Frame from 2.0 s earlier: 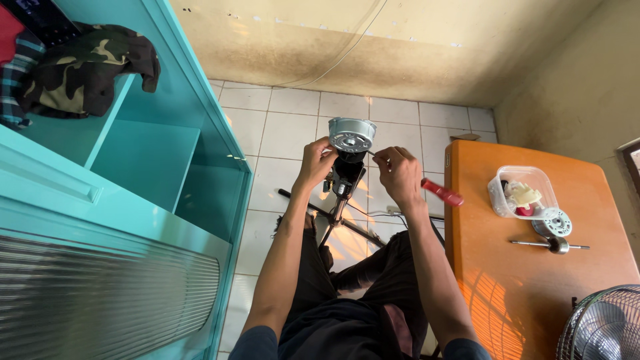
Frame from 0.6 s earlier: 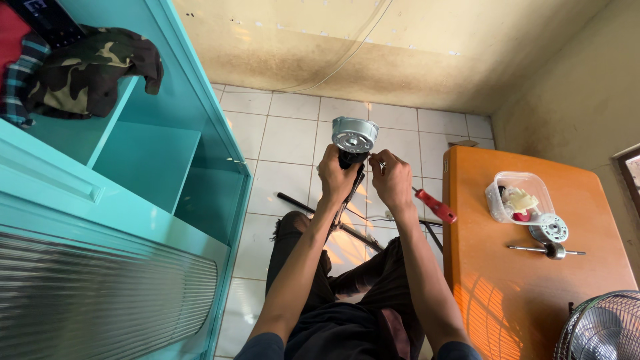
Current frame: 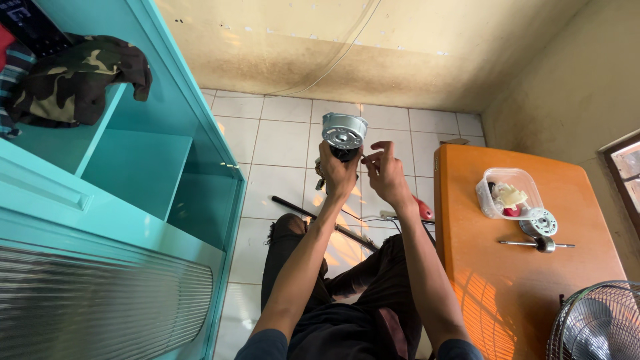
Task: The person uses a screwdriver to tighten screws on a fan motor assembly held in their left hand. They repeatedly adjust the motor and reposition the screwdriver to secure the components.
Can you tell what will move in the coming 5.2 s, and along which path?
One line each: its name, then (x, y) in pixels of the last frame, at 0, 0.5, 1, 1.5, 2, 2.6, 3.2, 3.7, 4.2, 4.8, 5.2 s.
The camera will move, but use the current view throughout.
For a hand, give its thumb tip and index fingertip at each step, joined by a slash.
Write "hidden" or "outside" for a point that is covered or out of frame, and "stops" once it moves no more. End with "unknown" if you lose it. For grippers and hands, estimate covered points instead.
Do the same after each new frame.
red-handled screwdriver: (415, 201) (377, 197) (366, 196) (398, 186) (409, 177) stops
left hand: (363, 147)/(337, 138) (360, 148)/(337, 140) (360, 148)/(336, 138) (361, 152)/(337, 144) (360, 155)/(339, 145) (359, 156)/(342, 146) (354, 158)/(342, 145) (354, 157)/(347, 148) (354, 158)/(346, 148) (341, 167)/(339, 152) (328, 155)/(335, 152)
right hand: (370, 163)/(376, 147) (370, 176)/(359, 165) (360, 195)/(359, 186) (402, 198)/(400, 189) (414, 185)/(417, 171) (417, 184)/(423, 173) (412, 185)/(419, 179) (419, 183)/(423, 176) (418, 182)/(423, 174) (418, 182)/(425, 177) (413, 183)/(419, 174)

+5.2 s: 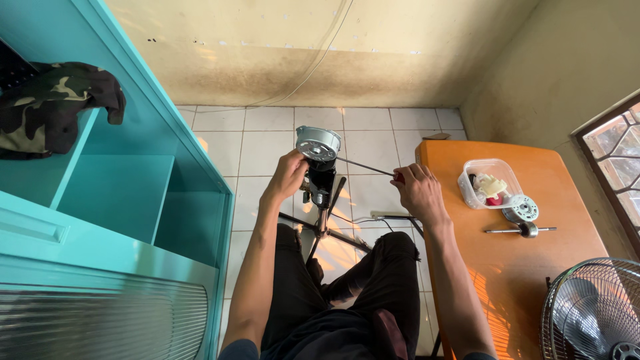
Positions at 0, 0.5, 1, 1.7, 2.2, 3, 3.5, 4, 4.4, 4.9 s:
black pedestal fan stand with silver motor housing: (320, 168) (320, 169) (320, 167) (320, 167) (322, 166) (321, 157) (327, 152) (337, 152) stops
red-handled screwdriver: (385, 173) (386, 171) (384, 173) (381, 181) (382, 179) (381, 181) (381, 185) (378, 196) (385, 197) (387, 197)
left hand: (307, 161)/(314, 157) (310, 159)/(312, 154) (310, 157)/(310, 154) (312, 155)/(312, 151) (316, 159)/(319, 153) (335, 157)/(323, 147) (335, 155)/(327, 139) (347, 158)/(341, 141) (349, 159)/(341, 145) (353, 160)/(342, 148)
right hand: (392, 180)/(397, 171) (404, 176)/(406, 167) (396, 180)/(400, 174) (390, 190)/(391, 190) (391, 187)/(392, 182) (389, 197)/(398, 184) (391, 200)/(397, 190) (382, 212)/(394, 203) (391, 205)/(392, 209) (397, 205)/(392, 209)

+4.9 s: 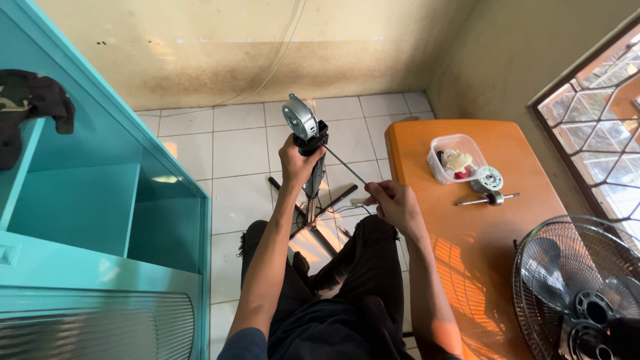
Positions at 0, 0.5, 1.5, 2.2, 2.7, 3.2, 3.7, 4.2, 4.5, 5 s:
red-handled screwdriver: (360, 179) (360, 181) (356, 182) (356, 183) (353, 185) (355, 184) (357, 184) (354, 187) (356, 190) (374, 171)
right hand: (370, 185)/(367, 190) (369, 194)/(376, 188) (364, 197)/(369, 195) (363, 199)/(363, 186) (360, 207)/(364, 191) (361, 204)/(368, 187) (374, 189)/(365, 198) (359, 201)/(364, 200) (369, 191)/(357, 201) (359, 195)/(367, 199)

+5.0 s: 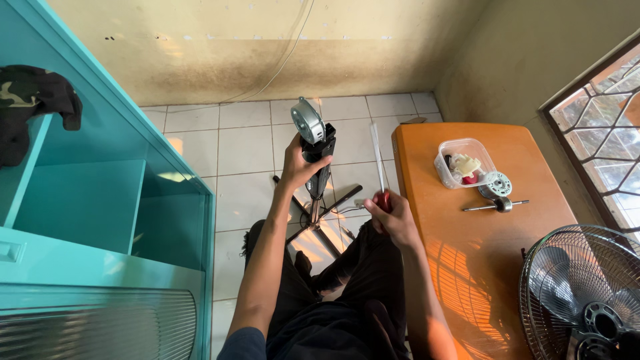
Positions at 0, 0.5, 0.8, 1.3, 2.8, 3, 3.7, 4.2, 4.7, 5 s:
black pedestal fan stand with silver motor housing: (317, 149) (317, 152) (311, 147) (302, 151) (317, 143) (315, 145) (316, 144) (307, 141) (301, 138) (304, 133)
red-handled screwdriver: (381, 176) (350, 132) (344, 120) (334, 117) (341, 98) (340, 99) (342, 92) (332, 87) (320, 84) (326, 80)
left hand: (329, 156)/(318, 134) (318, 157)/(317, 144) (314, 154)/(313, 144) (302, 156)/(298, 145) (315, 150)/(303, 143) (319, 155)/(302, 143) (307, 135)/(308, 118) (297, 132)/(301, 120) (290, 132)/(291, 121) (294, 125)/(293, 116)
right hand: (366, 200)/(373, 204) (317, 154)/(333, 145) (320, 150)/(327, 145) (313, 149)/(316, 142) (325, 142)/(324, 141) (327, 143)/(325, 144) (329, 142)/(327, 143) (321, 136)/(318, 136) (312, 133)/(310, 131) (316, 125)/(314, 124)

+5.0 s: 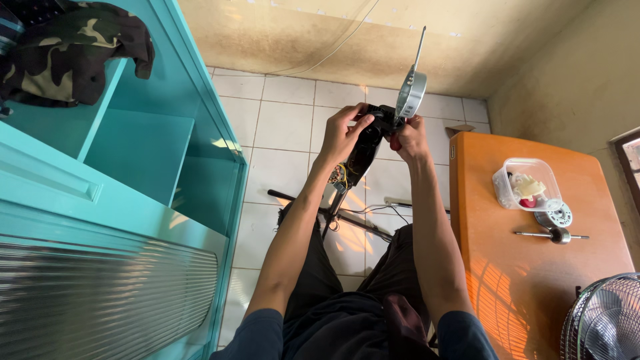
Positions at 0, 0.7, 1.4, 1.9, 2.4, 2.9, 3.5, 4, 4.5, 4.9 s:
black pedestal fan stand with silver motor housing: (376, 126) (375, 127) (387, 137) (385, 133) (383, 136) (383, 136) (382, 133) (384, 122) (388, 126) (393, 142)
red-handled screwdriver: (412, 76) (421, 79) (436, 109) (429, 109) (429, 111) (431, 114) (416, 85) (421, 91) (439, 113) (442, 129)
left hand: (372, 117)/(371, 106) (370, 113)/(372, 100) (383, 107)/(396, 104) (373, 123)/(367, 114) (388, 140)/(376, 128) (387, 141)/(375, 127) (390, 136)/(375, 119) (386, 127)/(376, 110) (391, 132)/(386, 112) (408, 145)/(392, 126)
right hand: (388, 121)/(387, 119) (388, 119)/(387, 118) (402, 132)/(403, 131) (398, 132)/(399, 130) (395, 132)/(398, 135) (396, 133)/(399, 131) (394, 133)/(395, 134) (393, 125)/(393, 124) (397, 133)/(404, 116) (407, 149)/(409, 137)

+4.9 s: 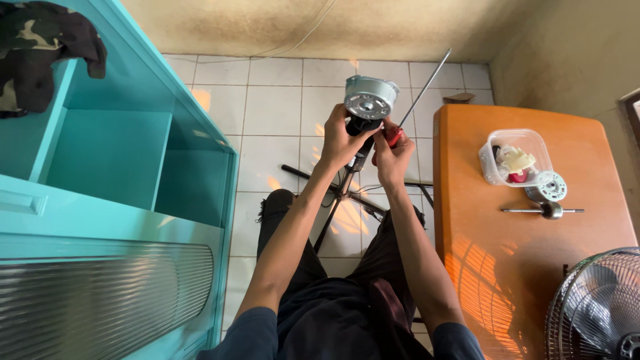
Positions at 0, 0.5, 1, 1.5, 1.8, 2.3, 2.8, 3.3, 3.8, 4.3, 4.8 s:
black pedestal fan stand with silver motor housing: (363, 125) (363, 123) (368, 120) (367, 119) (367, 120) (365, 121) (362, 126) (361, 127) (368, 122) (359, 106) (338, 113)
red-handled screwdriver: (413, 106) (414, 92) (419, 114) (417, 109) (418, 104) (409, 94) (414, 100) (395, 101) (401, 86) (400, 91) (380, 101)
left hand: (378, 127)/(360, 108) (373, 124)/(356, 106) (376, 123)/(359, 103) (374, 121)/(358, 96) (374, 121)/(360, 102) (376, 122)/(357, 103) (375, 126)/(358, 109) (371, 133)/(360, 111) (375, 132)/(361, 102) (371, 114)/(360, 86) (351, 120)/(342, 97)
right hand: (378, 131)/(380, 118) (382, 120)/(381, 118) (382, 120)/(382, 115) (381, 118)/(382, 117) (382, 119)/(382, 119) (385, 120)/(387, 117) (385, 117)/(381, 120) (384, 110)/(380, 126) (389, 106)/(381, 119) (386, 102)/(374, 107) (359, 112)/(354, 122)

